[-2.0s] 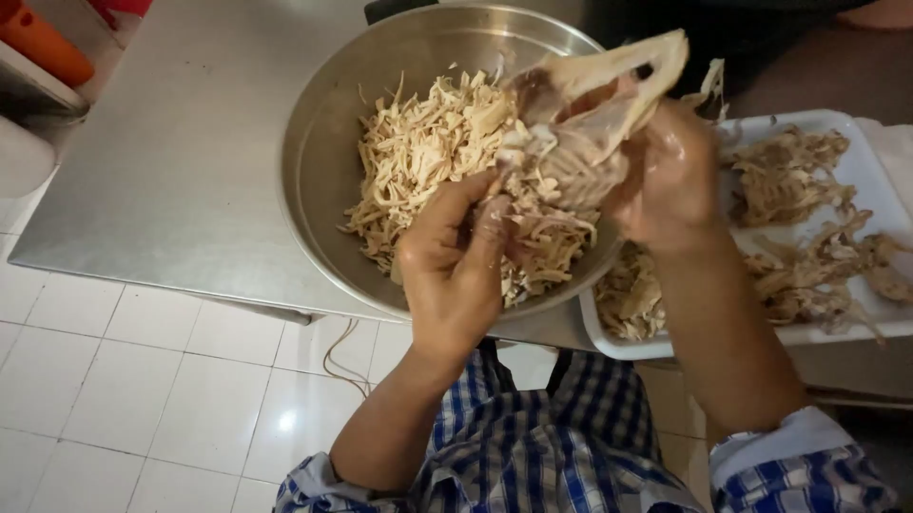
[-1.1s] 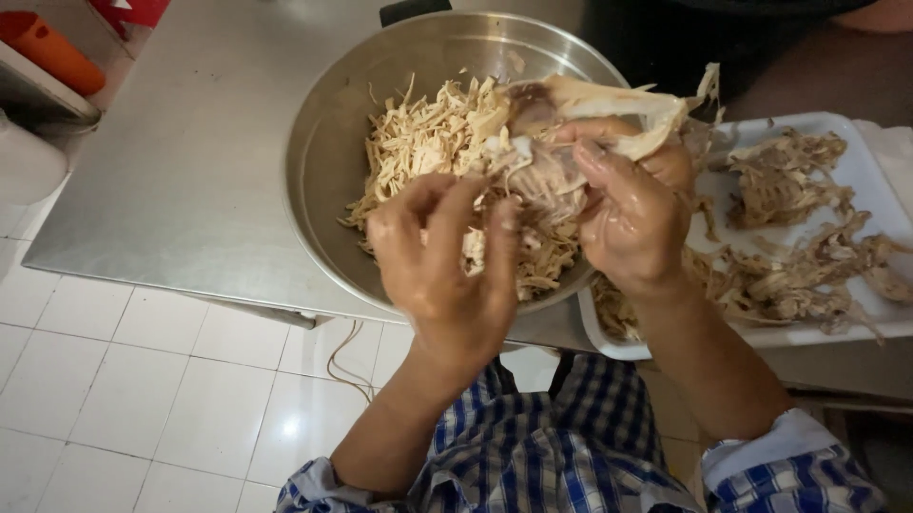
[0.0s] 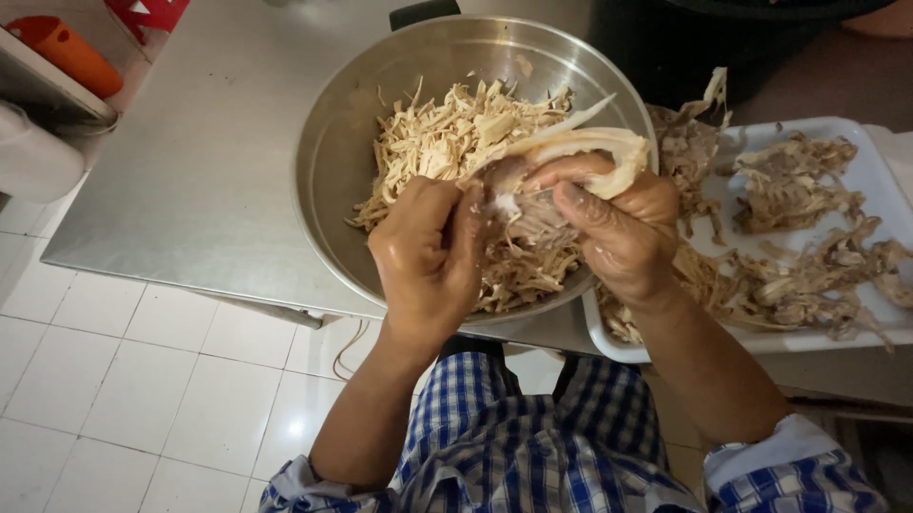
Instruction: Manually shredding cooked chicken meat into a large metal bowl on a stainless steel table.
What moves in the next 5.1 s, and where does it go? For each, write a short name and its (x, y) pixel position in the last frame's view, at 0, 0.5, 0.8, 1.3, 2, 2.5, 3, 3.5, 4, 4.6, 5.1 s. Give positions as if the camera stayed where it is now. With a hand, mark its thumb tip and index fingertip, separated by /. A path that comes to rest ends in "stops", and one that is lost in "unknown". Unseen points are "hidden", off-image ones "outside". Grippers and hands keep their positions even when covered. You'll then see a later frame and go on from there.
chicken breastbone piece: (553, 174) (515, 184) (482, 194) (444, 186) (460, 194) (457, 193) (468, 191) (480, 180) (710, 116) (701, 159) (701, 159)
chicken rib cage piece: (792, 185) (792, 185) (792, 185) (792, 185) (792, 185) (792, 185) (792, 185) (792, 185) (775, 190) (760, 193) (757, 187)
left hand: (475, 192)/(475, 211) (394, 186)/(400, 198) (442, 212)/(463, 222) (443, 209)/(454, 212) (419, 211)/(425, 206) (446, 222)/(449, 209) (435, 234)/(457, 233) (448, 222)/(460, 225) (430, 232)/(441, 202) (520, 203)/(509, 151) (507, 202)/(525, 162)
right hand: (563, 187)/(543, 183) (518, 210)/(510, 195) (500, 199)/(494, 173) (472, 206)/(469, 181) (475, 243)/(450, 180) (477, 229)/(470, 126) (485, 225)/(495, 105) (494, 211)/(529, 90) (703, 149)/(776, 62) (753, 158)/(781, 155) (786, 196)/(795, 177)

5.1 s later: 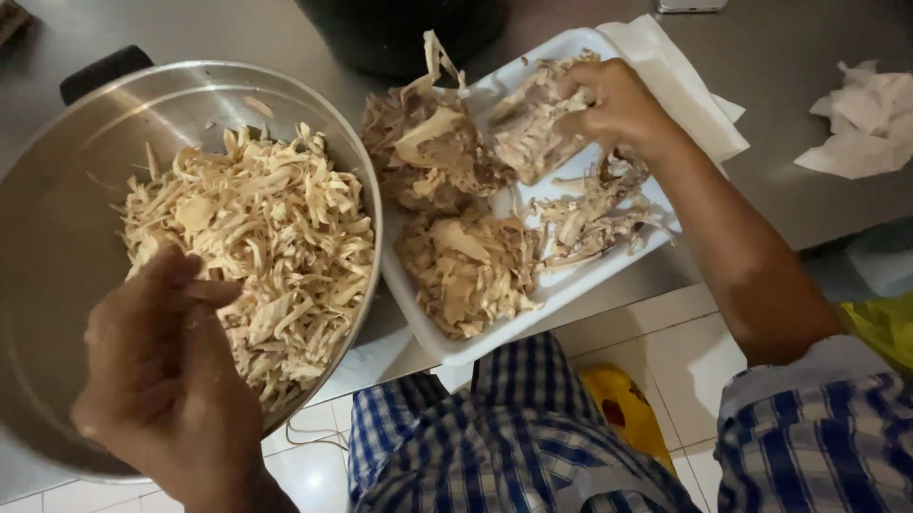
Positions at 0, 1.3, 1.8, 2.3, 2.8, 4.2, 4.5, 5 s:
chicken rib cage piece: (542, 121) (117, 235) (181, 253) (210, 276) (204, 268) (271, 287) (249, 295) (257, 276)
left hand: (200, 305)/(186, 260) (170, 289)/(116, 221) (187, 303)/(159, 216) (225, 279)/(162, 173) (201, 267)/(135, 178) (266, 289)/(250, 273) (193, 299)/(211, 275) (211, 259)/(216, 269)
right hand: (559, 126)/(560, 105) (231, 240)/(208, 204) (241, 243)/(233, 246) (261, 255)/(298, 260) (266, 235)/(275, 254) (302, 287)/(264, 270) (297, 294)/(270, 279) (314, 288)/(263, 270)

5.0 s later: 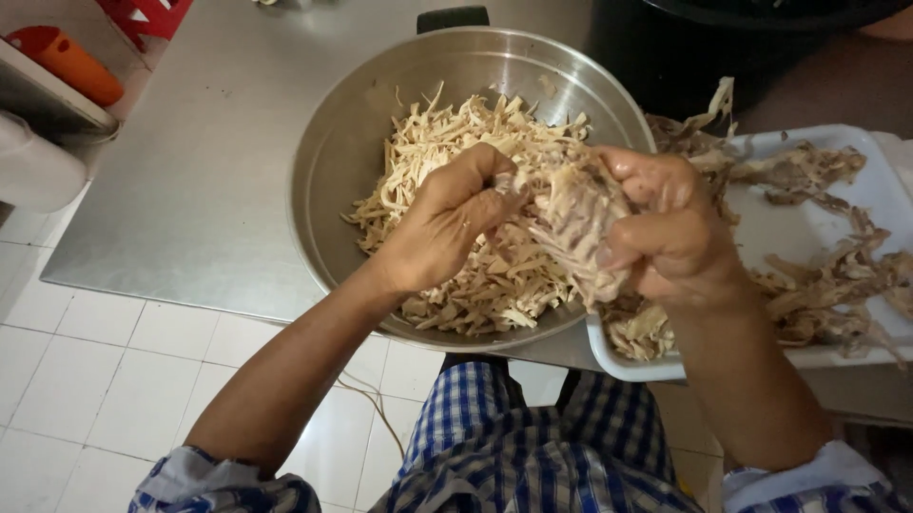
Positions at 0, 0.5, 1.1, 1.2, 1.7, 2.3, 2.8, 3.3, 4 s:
chicken rib cage piece: (573, 221) (594, 227) (582, 235) (573, 232) (546, 224) (555, 227) (556, 236) (564, 200) (556, 196)
left hand: (515, 193)/(506, 203) (520, 226)/(543, 198) (521, 192)/(533, 180) (503, 180)/(526, 164) (474, 142)/(503, 145) (499, 174)/(529, 140) (524, 202)/(523, 176) (448, 203)/(444, 219) (530, 199)/(515, 154)
right hand: (602, 250)/(581, 218) (646, 259)/(593, 199) (637, 252)/(596, 193) (624, 246)/(582, 197) (597, 248)/(556, 213) (581, 253)/(552, 211) (549, 209)/(550, 220) (586, 208)/(568, 166) (568, 215)/(562, 204)

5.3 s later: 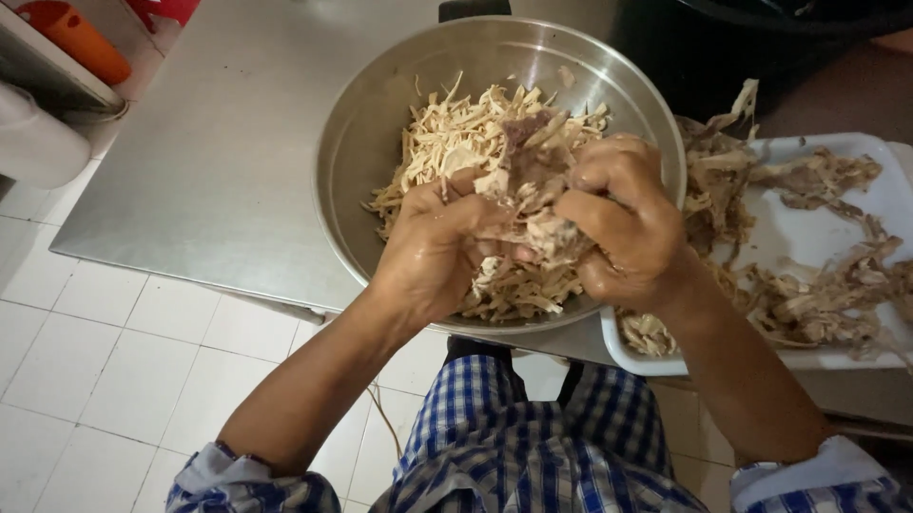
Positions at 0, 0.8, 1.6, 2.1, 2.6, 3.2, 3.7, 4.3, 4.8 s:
chicken rib cage piece: (535, 185) (567, 146) (534, 150) (525, 152) (490, 119) (487, 113) (498, 109) (496, 98) (530, 109)
left hand: (516, 210)/(519, 198) (508, 181)/(541, 172) (517, 192)/(526, 217) (520, 206)/(535, 223) (492, 190)/(475, 193) (461, 130)/(495, 154) (451, 125)/(478, 123) (475, 136)/(479, 149) (510, 142)/(525, 132)
right hand: (578, 229)/(564, 212) (607, 217)/(610, 187) (522, 187)/(520, 171) (527, 200)/(541, 208) (512, 201)/(531, 176) (487, 187)/(496, 142) (514, 168)/(523, 146) (523, 167)/(531, 158) (545, 170)/(538, 165)

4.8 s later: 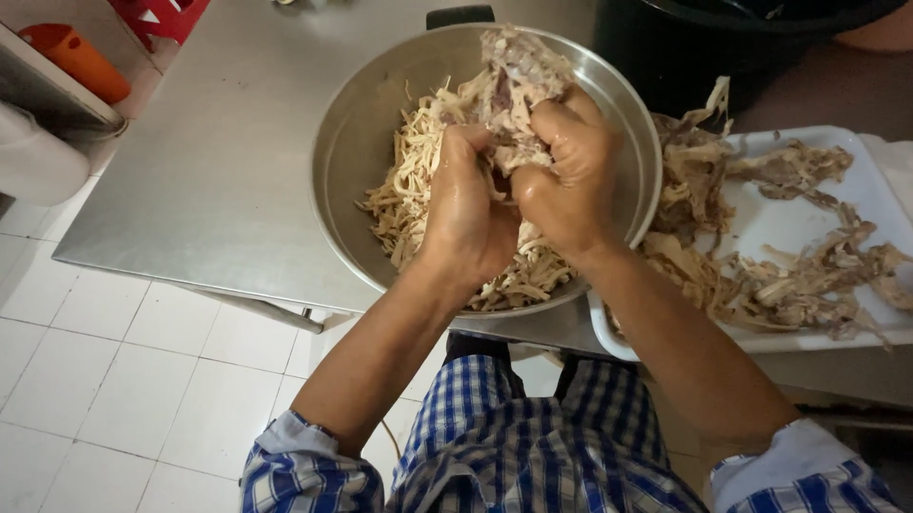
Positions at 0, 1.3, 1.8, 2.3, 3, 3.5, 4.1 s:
chicken rib cage piece: (511, 103) (501, 114) (490, 106) (473, 82) (484, 111) (495, 102) (476, 64)
left hand: (494, 134)/(508, 126) (464, 100)/(474, 120) (448, 103)/(448, 129) (449, 107)/(480, 146) (427, 105)/(450, 140) (447, 97)/(467, 129) (422, 95)/(444, 115)
right hand: (527, 160)/(520, 155) (555, 182)/(552, 151) (584, 182)/(574, 154) (529, 173)/(522, 152) (487, 192)/(490, 203) (510, 180)/(524, 193) (542, 149)/(542, 182)

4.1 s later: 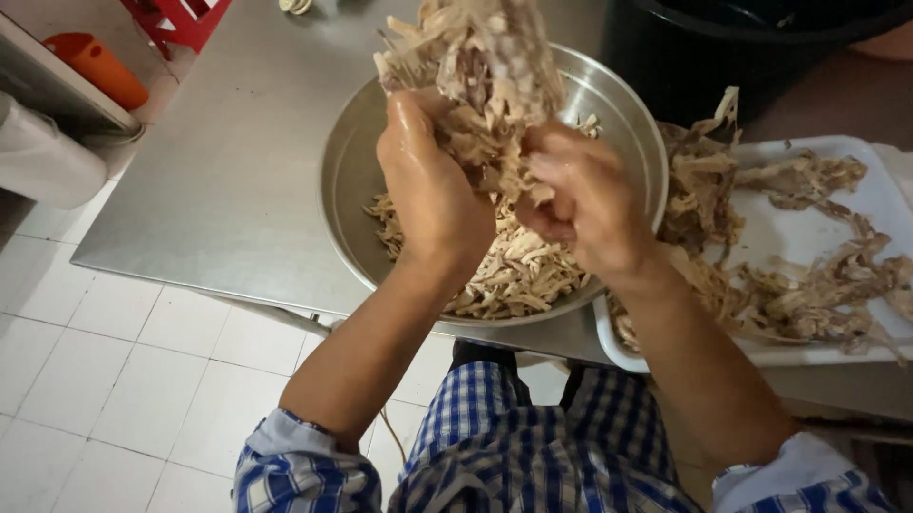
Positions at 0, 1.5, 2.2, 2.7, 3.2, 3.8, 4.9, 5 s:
chicken rib cage piece: (478, 78) (474, 75) (475, 83) (455, 72) (514, 91) (711, 154) (837, 181) (837, 185)
left hand: (425, 109)/(447, 127) (419, 99)/(461, 114) (412, 95)/(461, 105) (395, 82)/(427, 112) (460, 101)/(476, 143) (640, 140)/(665, 164) (824, 185)/(816, 226) (813, 185)/(805, 225)
right hand: (543, 162)/(543, 194) (511, 152)/(504, 133) (546, 186)/(543, 202) (576, 241)/(520, 226) (576, 157)/(560, 88) (795, 192)/(770, 150) (803, 258)/(793, 243) (798, 256)/(806, 270)

